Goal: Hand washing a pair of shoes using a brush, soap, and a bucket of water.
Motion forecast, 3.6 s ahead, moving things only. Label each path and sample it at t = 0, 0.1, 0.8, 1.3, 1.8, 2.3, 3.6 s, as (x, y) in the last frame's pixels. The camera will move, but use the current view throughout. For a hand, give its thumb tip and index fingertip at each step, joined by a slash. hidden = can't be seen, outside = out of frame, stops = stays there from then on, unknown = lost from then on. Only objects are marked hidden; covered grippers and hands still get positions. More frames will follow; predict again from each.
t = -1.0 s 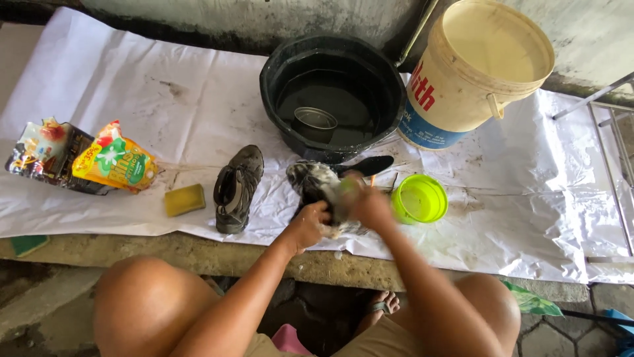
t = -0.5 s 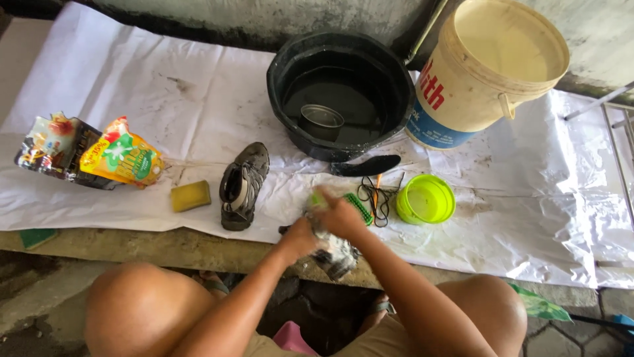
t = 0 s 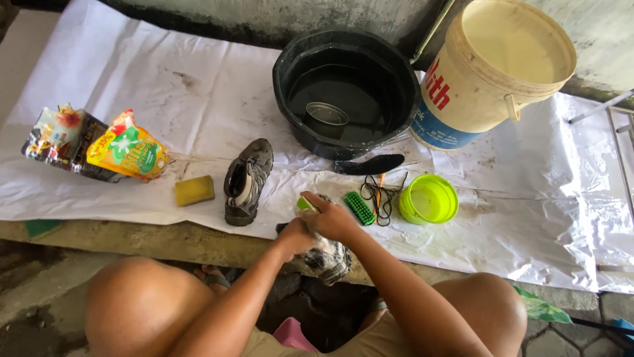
soapy dark shoe: (319, 257) (318, 257) (322, 230) (323, 216) (314, 212) (314, 224) (292, 232)
lime green and white scrub brush: (307, 205) (316, 207) (346, 195) (344, 185) (334, 196) (316, 202) (307, 227)
left hand: (317, 241)/(311, 227) (313, 236)/(303, 224) (318, 247)/(324, 235) (319, 219)/(326, 208) (298, 206)/(307, 207) (325, 218)/(322, 207) (272, 224)/(280, 224)
right hand: (298, 213)/(295, 195) (303, 212)/(303, 196) (339, 205)/(344, 183) (335, 192)/(347, 169) (324, 202)/(337, 178) (306, 213)/(308, 181) (304, 237)/(299, 215)

